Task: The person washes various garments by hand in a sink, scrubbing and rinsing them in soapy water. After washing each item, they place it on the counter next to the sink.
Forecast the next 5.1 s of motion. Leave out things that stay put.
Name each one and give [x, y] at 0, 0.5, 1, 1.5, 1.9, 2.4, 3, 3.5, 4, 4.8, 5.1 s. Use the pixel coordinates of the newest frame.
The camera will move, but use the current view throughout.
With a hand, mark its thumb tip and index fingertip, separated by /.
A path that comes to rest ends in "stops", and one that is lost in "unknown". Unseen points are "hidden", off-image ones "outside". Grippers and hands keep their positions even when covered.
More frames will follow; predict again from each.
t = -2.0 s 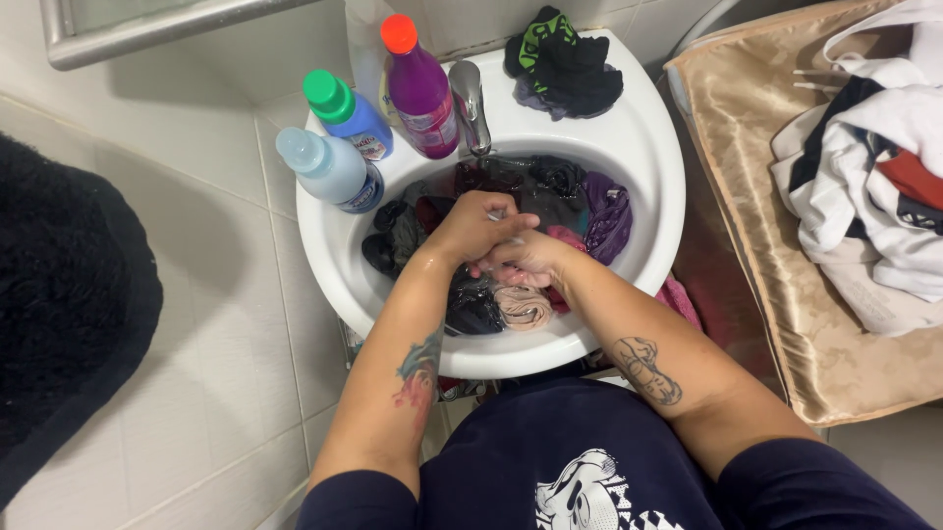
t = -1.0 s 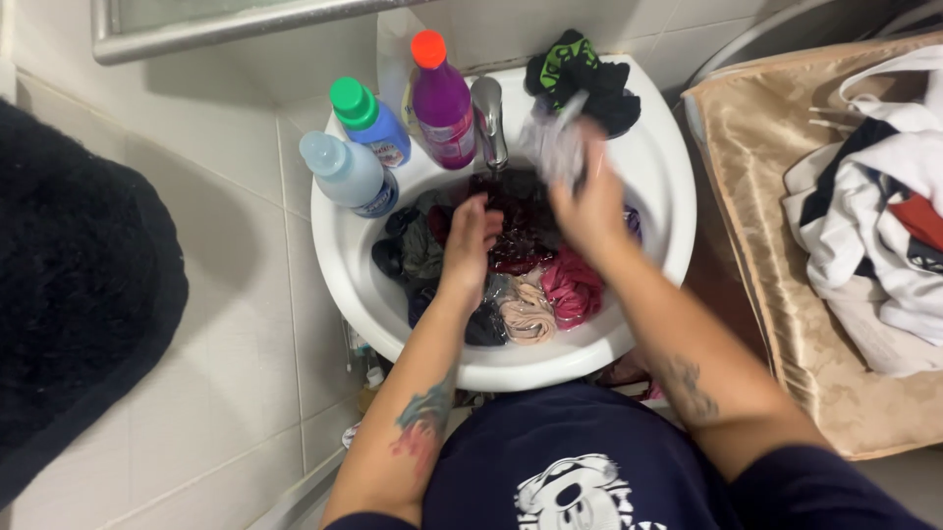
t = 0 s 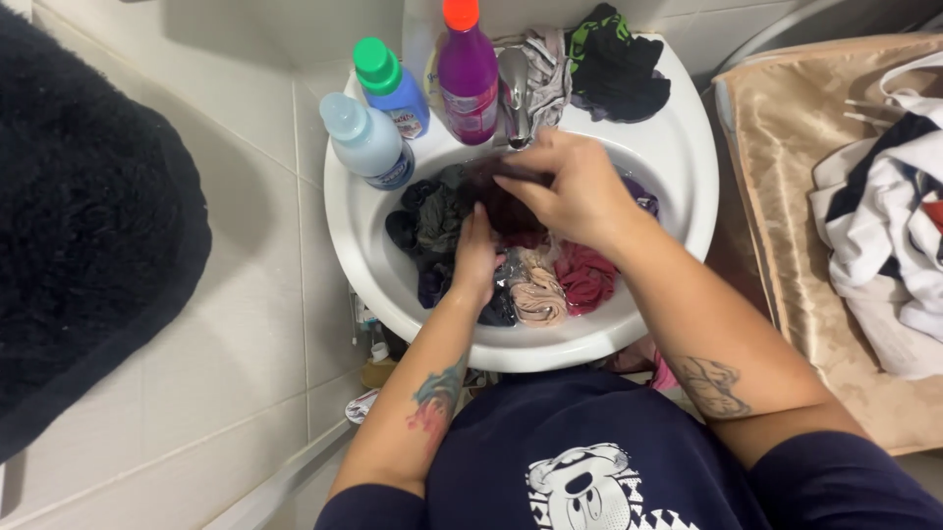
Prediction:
dark maroon garment: [508, 199] [508, 204] [531, 214] [496, 226] [519, 192] [513, 221] [527, 202] [530, 228] [514, 226] [505, 198] [525, 212]
left hand: [479, 209]/[489, 207] [496, 191]/[523, 179] [463, 227]/[434, 205] [517, 267]/[512, 239] [505, 195]/[518, 212] [505, 176]/[527, 139] [433, 158]/[468, 166] [501, 199]/[494, 215] [504, 245]/[488, 244] [500, 110]/[502, 95] [453, 161]/[490, 166]
right hand: [512, 186]/[512, 167] [486, 226]/[504, 216] [616, 147]/[629, 151] [533, 231]/[556, 200] [520, 156]/[559, 158] [550, 211]/[528, 201] [635, 163]/[626, 171] [564, 169]/[575, 186] [546, 212]/[559, 211] [573, 238]/[581, 243] [616, 174]/[593, 170]

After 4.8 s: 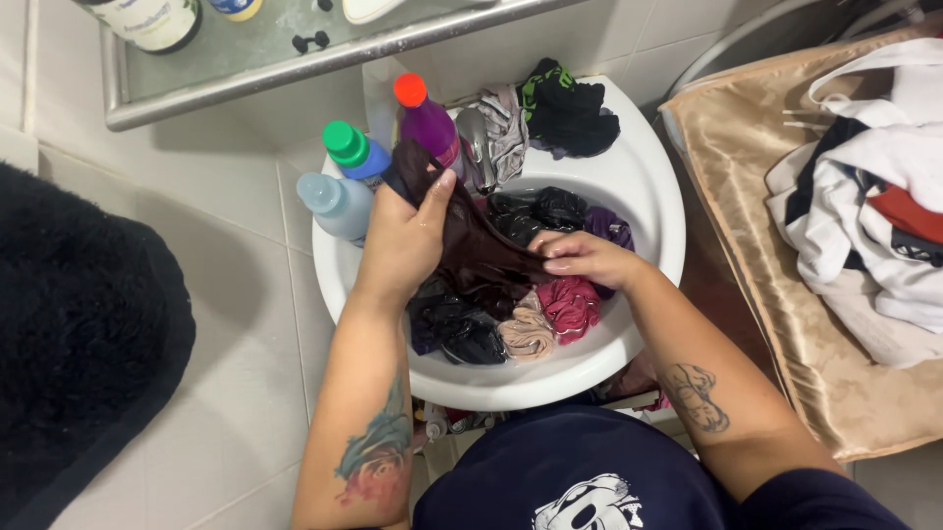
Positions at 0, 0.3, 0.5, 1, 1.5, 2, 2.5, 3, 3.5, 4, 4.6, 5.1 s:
dark maroon garment: [471, 247] [496, 256] [511, 280] [503, 274] [498, 272] [526, 203] [505, 257] [510, 265] [497, 250] [515, 207] [540, 148] [516, 97]
left hand: [449, 173]/[451, 160] [425, 217]/[461, 216] [468, 258]/[503, 253] [496, 253]/[518, 269] [494, 296]/[466, 287] [517, 258]/[504, 226] [519, 248]/[480, 217] [495, 240]/[484, 234] [493, 216]/[509, 216] [574, 285]/[578, 294] [472, 218]/[486, 211] [466, 316]/[471, 312]
right hand: [549, 271]/[558, 275] [574, 209]/[553, 208] [490, 250]/[488, 276] [502, 230]/[506, 236] [504, 270]/[522, 250] [559, 120]/[576, 141] [535, 209]/[498, 233] [538, 212]/[499, 233] [498, 255]/[519, 253] [520, 359]/[523, 349] [540, 166]/[563, 130] [538, 222]/[555, 217]

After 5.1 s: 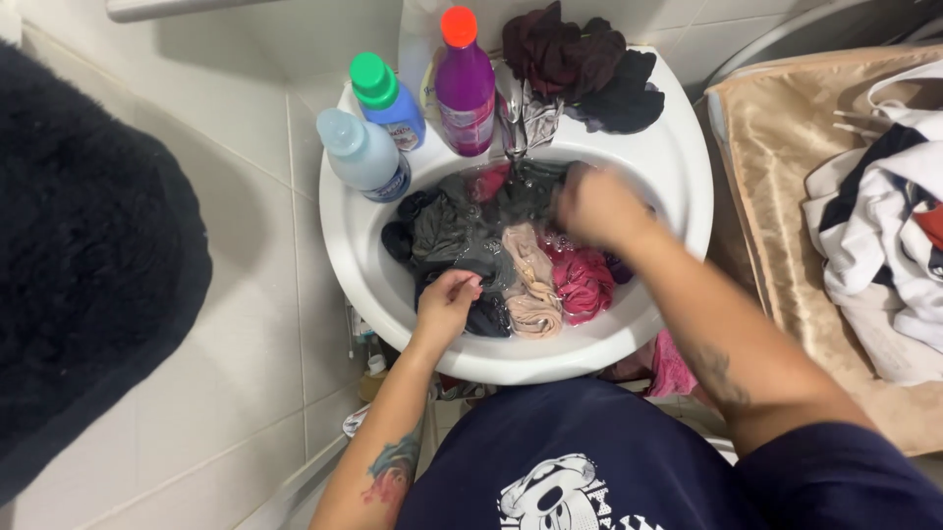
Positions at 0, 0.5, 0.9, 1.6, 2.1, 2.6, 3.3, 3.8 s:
pink garment: [581, 281] [574, 239] [514, 226] [516, 224] [524, 228] [504, 232] [546, 179] [521, 256]
left hand: [474, 282]/[478, 278] [512, 236]/[523, 253] [502, 175]/[539, 173] [484, 257]/[474, 231] [429, 226]/[423, 227] [493, 260]/[482, 237] [531, 221]/[513, 181] [545, 229]/[546, 222]
right hand: [562, 193]/[580, 191] [553, 196]/[552, 197] [497, 215]/[513, 224] [551, 219]/[564, 196] [625, 202]/[618, 201] [538, 256]/[535, 244] [634, 90]/[619, 114] [507, 270]/[492, 255]

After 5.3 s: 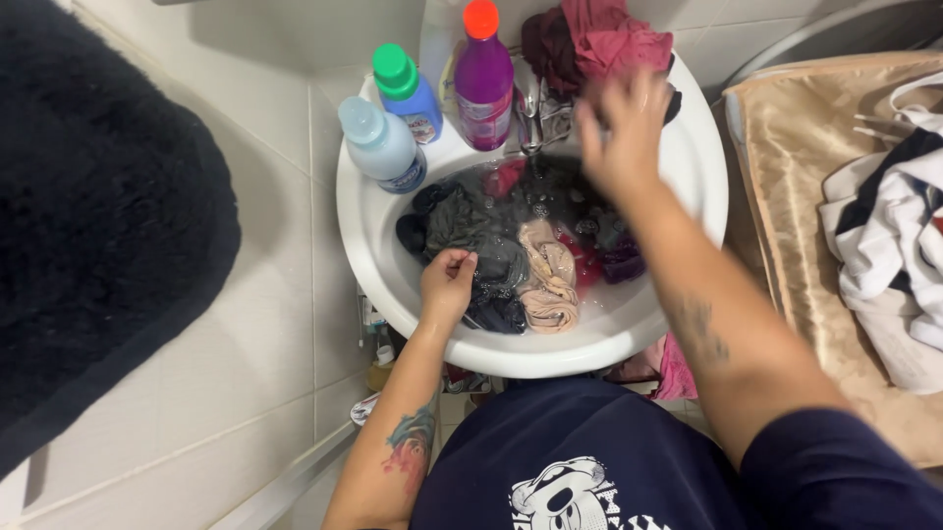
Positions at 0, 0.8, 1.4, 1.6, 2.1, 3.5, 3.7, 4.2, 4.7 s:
beige garment: [548, 280] [540, 184] [526, 243] [529, 218] [524, 238] hidden hidden [623, 31] [620, 20]
left hand: [475, 255]/[472, 258] [503, 206]/[536, 210] [518, 214]/[522, 238] [474, 212]/[466, 215] [533, 274]/[507, 229] [534, 174]/[528, 207] [507, 181]/[523, 211] [483, 237]/[473, 235] [479, 289]/[468, 290]
right hand: [585, 114]/[596, 104] [569, 165]/[564, 156] [542, 197]/[533, 203] [580, 185]/[580, 184] [549, 250]/[545, 248] [505, 253]/[518, 250] [518, 261]/[532, 250] [602, 77]/[660, 10] [536, 223]/[534, 219]

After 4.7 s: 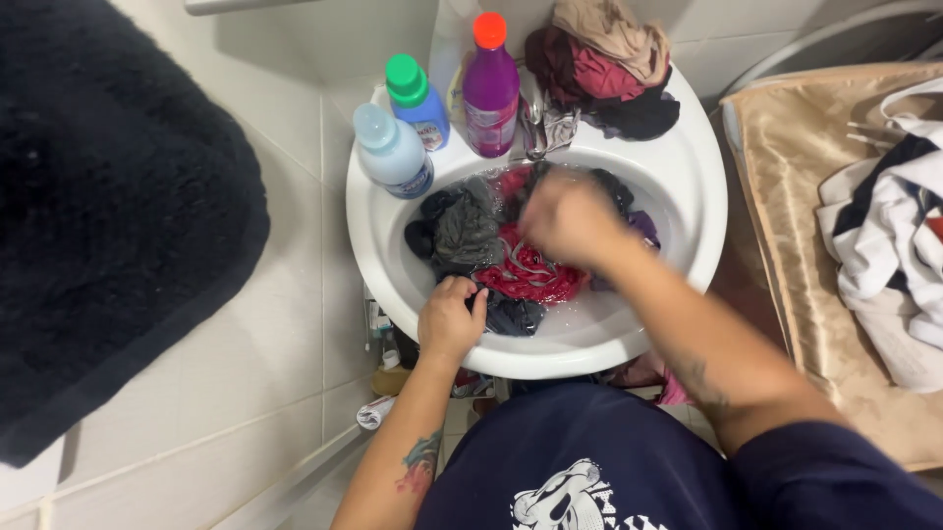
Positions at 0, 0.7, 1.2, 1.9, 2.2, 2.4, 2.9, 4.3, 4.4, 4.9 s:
red garment with grey trim: [530, 272] [530, 225] [554, 240] [533, 206] [565, 178] [553, 212] hidden [538, 244] [545, 212] [643, 141]
left hand: [484, 291]/[473, 292] [495, 201]/[529, 188] [518, 210]/[521, 228] [554, 251]/[528, 220] [541, 210]/[529, 178] [552, 184]/[544, 178] [560, 184]/[553, 212] [504, 182]/[518, 206] [526, 180]/[535, 194] [490, 268]/[482, 268]
right hand: [539, 227]/[537, 222] [505, 198]/[536, 189] [573, 182]/[596, 196] [517, 204]/[528, 213] [618, 135]/[599, 146] [600, 195]/[544, 201] [517, 264]/[522, 253] [530, 255]/[545, 241] [543, 244]/[559, 228] [657, 163]/[656, 129]

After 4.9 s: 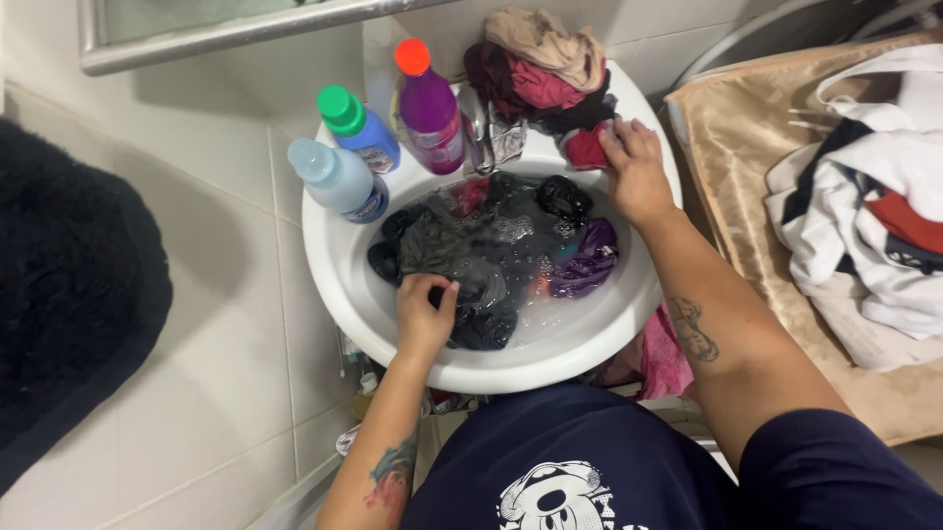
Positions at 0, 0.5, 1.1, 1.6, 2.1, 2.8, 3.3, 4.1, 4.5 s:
red garment with grey trim: [592, 146] [611, 148] stops
purple and orange clothing: [585, 261] [585, 261] [530, 258] [490, 240] [495, 257] [455, 230] [506, 249] [488, 230] [463, 233]
left hand: [453, 286]/[446, 287] [449, 300]/[437, 305] [446, 298]/[438, 306] [442, 296]/[436, 306] [457, 296]/[449, 305] [467, 204]/[487, 194] [459, 240]/[438, 242] [455, 219]/[459, 221] [450, 182]/[479, 172]
right hand: [610, 166]/[604, 133] [592, 188]/[606, 163] [517, 225]/[526, 212] [519, 235]/[531, 220] [535, 245]/[517, 241] [464, 246]/[462, 227] [543, 198]/[559, 193] [440, 171]/[476, 184] [419, 185]/[460, 184]

